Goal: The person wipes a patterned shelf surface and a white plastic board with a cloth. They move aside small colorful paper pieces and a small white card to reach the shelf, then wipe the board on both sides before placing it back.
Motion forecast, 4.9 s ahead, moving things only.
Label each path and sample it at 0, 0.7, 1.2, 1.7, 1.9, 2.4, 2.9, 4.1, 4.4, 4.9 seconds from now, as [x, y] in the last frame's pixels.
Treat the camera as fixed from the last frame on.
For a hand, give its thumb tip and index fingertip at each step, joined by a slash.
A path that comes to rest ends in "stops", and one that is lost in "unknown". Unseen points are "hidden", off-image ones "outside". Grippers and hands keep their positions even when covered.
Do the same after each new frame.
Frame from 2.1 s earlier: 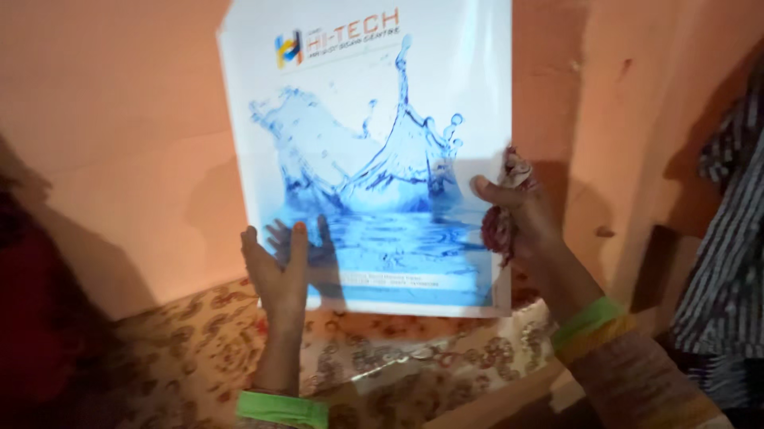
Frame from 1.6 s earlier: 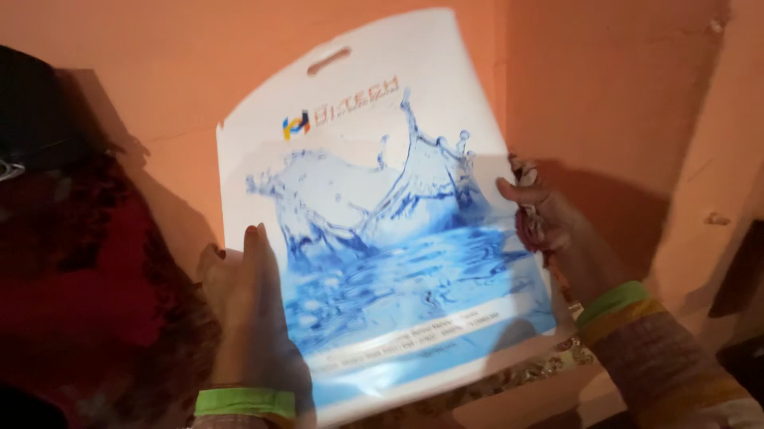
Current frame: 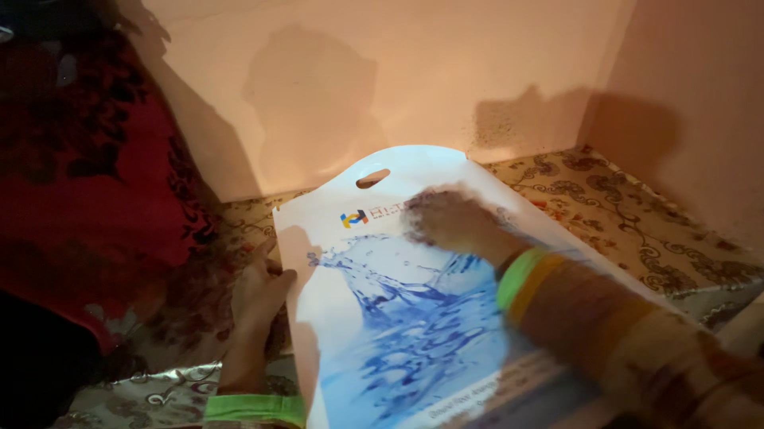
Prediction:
white plastic Hi-Tech scan folder with blue water print: [436, 292] [437, 303] [438, 300] [436, 303] [440, 304] [454, 287] [420, 289] [427, 314] [415, 306] [385, 311]
crumpled maroon and white cloth: [424, 212] [389, 217] [303, 258] [433, 194] [480, 196] [345, 274] [496, 222] [376, 321] [328, 354] [387, 399]
left hand: [293, 272]/[276, 243] [286, 271]/[278, 253] [276, 289]/[258, 251] [287, 272]/[284, 253] [291, 270]/[289, 257] [308, 275]/[296, 262] [314, 298]/[289, 277] [298, 350]/[284, 318] [272, 403]/[272, 391] [263, 415]/[293, 385]
right hand: [412, 241]/[410, 224] [371, 253]/[371, 232] [300, 287]/[284, 267] [422, 208]/[426, 194] [457, 210]/[461, 203] [341, 312]/[331, 282] [473, 239]/[472, 222] [369, 354]/[363, 319] [313, 398]/[301, 346] outside/[365, 394]

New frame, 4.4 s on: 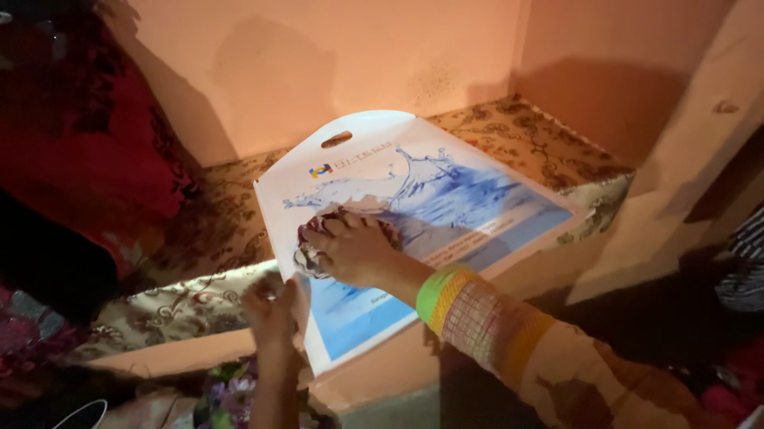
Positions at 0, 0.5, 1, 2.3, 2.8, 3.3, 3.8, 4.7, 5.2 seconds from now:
white plastic Hi-Tech scan folder with blue water print: [388, 209] [366, 209] [380, 202] [342, 201] [349, 196] [357, 195] [364, 187] [339, 215] [312, 183]
crumpled maroon and white cloth: [328, 236] [371, 250] [369, 276] [412, 248] [437, 192] [447, 176] [447, 176] [446, 175] [461, 109]
left hand: [291, 279]/[289, 277] [286, 283]/[305, 266] [301, 271]/[326, 262] [340, 266]/[347, 258] [343, 266]/[307, 265] [344, 269]/[266, 268] [400, 250]/[415, 212] [325, 262]/[349, 217] [245, 234]/[217, 205]
right hand: [321, 262]/[308, 234] [368, 278]/[356, 253] [404, 302]/[365, 280] [438, 276]/[413, 245] [457, 220]/[424, 193] [460, 197]/[447, 170] [469, 190]/[450, 169] [430, 184]/[440, 146] [452, 111]/[454, 68]

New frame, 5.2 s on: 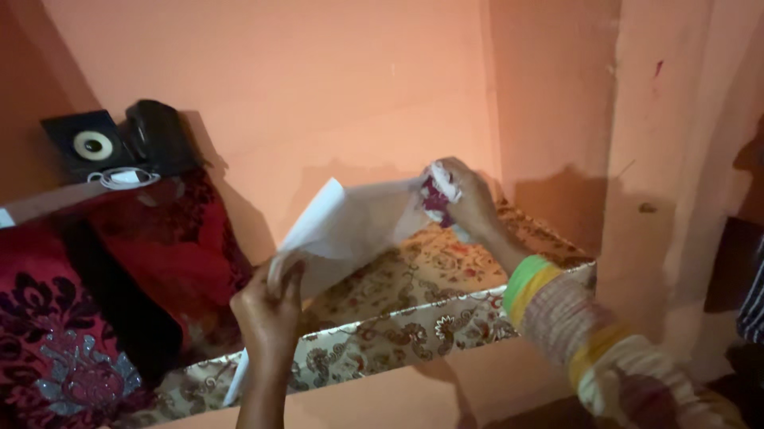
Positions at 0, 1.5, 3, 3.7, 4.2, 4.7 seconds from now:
white plastic Hi-Tech scan folder with blue water print: [340, 238] [445, 219] [495, 263] [486, 260] [498, 270] [477, 281]
crumpled maroon and white cloth: [439, 194] [418, 148] [389, 234] [358, 241] [382, 246] [416, 249]
left hand: [299, 264]/[286, 247] [354, 221]/[344, 228] [362, 258]/[355, 253] [364, 259]/[357, 254] [366, 262]/[357, 261] [355, 267]/[354, 257]
right hand: [434, 196]/[431, 171] [425, 153]/[423, 146] [386, 247]/[384, 234] [360, 250]/[355, 243] [385, 258]/[379, 251] [412, 263]/[409, 252]

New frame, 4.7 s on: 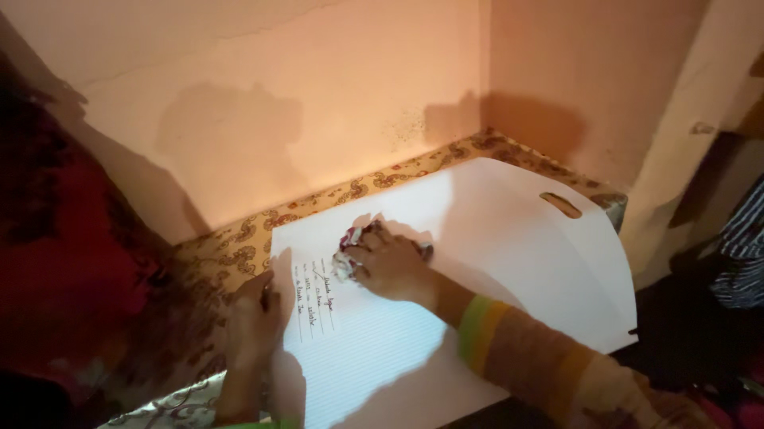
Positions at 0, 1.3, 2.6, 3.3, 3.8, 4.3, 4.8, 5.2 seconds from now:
white plastic Hi-Tech scan folder with blue water print: [448, 284] [435, 237] [416, 224] [390, 226] [405, 221] [406, 243] [403, 246] [423, 252]
crumpled maroon and white cloth: [361, 248] [368, 347] [431, 274] [587, 180] [420, 245] [508, 182] [449, 199] [435, 208]
left hand: [274, 293]/[270, 275] [285, 330]/[290, 318] [382, 276]/[359, 255] [369, 270]/[355, 258] [384, 273]/[373, 274] [375, 263]/[363, 247] [375, 265]/[367, 249] [384, 266]/[372, 251]
right hand: [357, 272]/[350, 251] [400, 372]/[352, 356] [466, 287]/[426, 271] [604, 193]/[577, 175] [418, 284]/[403, 244] [504, 193]/[493, 177] [448, 228]/[441, 212] [443, 230]/[436, 207]

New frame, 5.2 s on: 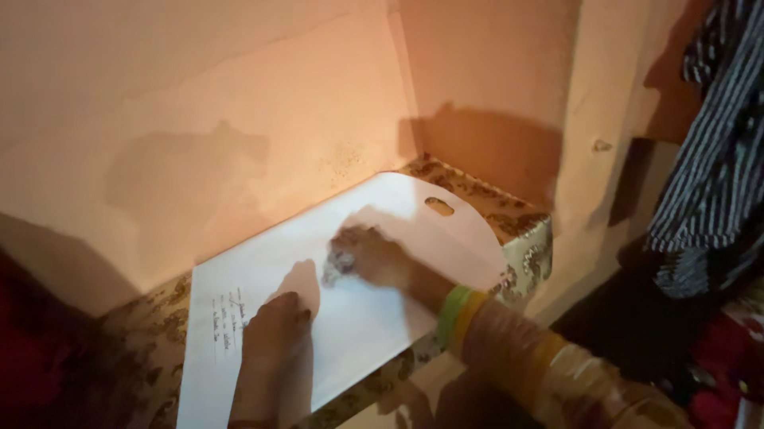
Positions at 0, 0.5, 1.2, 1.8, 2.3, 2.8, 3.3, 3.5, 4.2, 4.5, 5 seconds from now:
white plastic Hi-Tech scan folder with blue water print: [340, 298] [338, 309] [347, 320] [346, 300] [347, 308] [345, 310] [324, 295] [326, 285] [309, 282] [299, 282] [220, 281]
crumpled maroon and white cloth: [344, 254] [389, 223] [332, 279] [396, 222] [313, 255] [369, 208] [419, 209] [421, 212] [424, 210] [420, 199] [400, 184]
left hand: [299, 317]/[287, 303] [303, 324]/[289, 312] [319, 311]/[307, 289] [316, 291]/[302, 279] [317, 303]/[292, 278] [312, 304]/[286, 286] [306, 280]/[288, 274] [313, 280]/[301, 267] [365, 336]/[357, 274] [344, 322]/[341, 296] [216, 292]/[218, 279]
right hand: [352, 274]/[346, 253] [387, 249]/[382, 230] [357, 305]/[329, 287] [386, 227]/[374, 225] [306, 284]/[294, 272] [354, 232]/[351, 213] [404, 227]/[402, 213] [408, 230]/[403, 216] [424, 234]/[428, 227] [421, 206]/[420, 197] [401, 196]/[403, 187]

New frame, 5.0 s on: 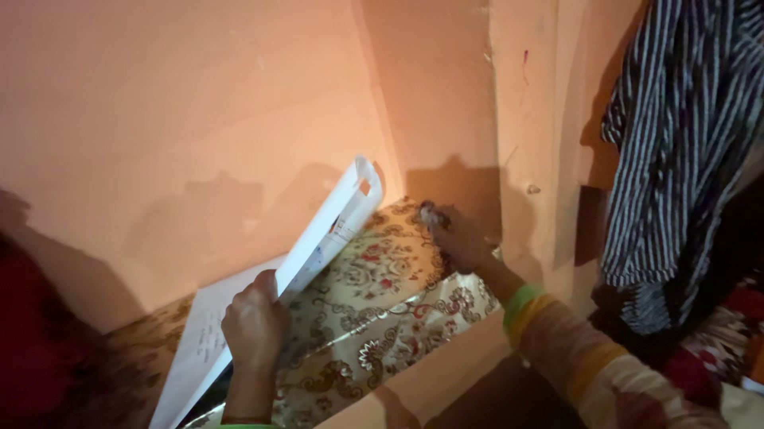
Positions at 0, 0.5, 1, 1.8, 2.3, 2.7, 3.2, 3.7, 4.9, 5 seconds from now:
white plastic Hi-Tech scan folder with blue water print: [277, 286] [288, 267] [272, 241] [246, 163] [193, 163] [202, 154] [225, 142] [245, 124] [212, 115] [207, 112]
crumpled maroon and white cloth: [432, 217] [411, 250] [368, 245] [368, 245] [368, 245] hidden hidden hidden hidden hidden
left hand: [273, 295]/[276, 284] [246, 297]/[250, 274] [230, 267]/[232, 243] [175, 181]/[170, 174] [123, 190]/[122, 184] [136, 184]/[137, 181] [167, 194]/[167, 194] [182, 173]/[174, 173] [206, 186]/[152, 193] [204, 183]/[147, 191]
right hand: [432, 226]/[434, 219] [397, 270]/[398, 244] [322, 231]/[338, 204] [293, 173]/[333, 138] [290, 171]/[326, 150] [299, 144]/[325, 141] [308, 140]/[318, 136] [327, 123]/[331, 119] [290, 124]/[293, 122] [286, 124]/[290, 123]

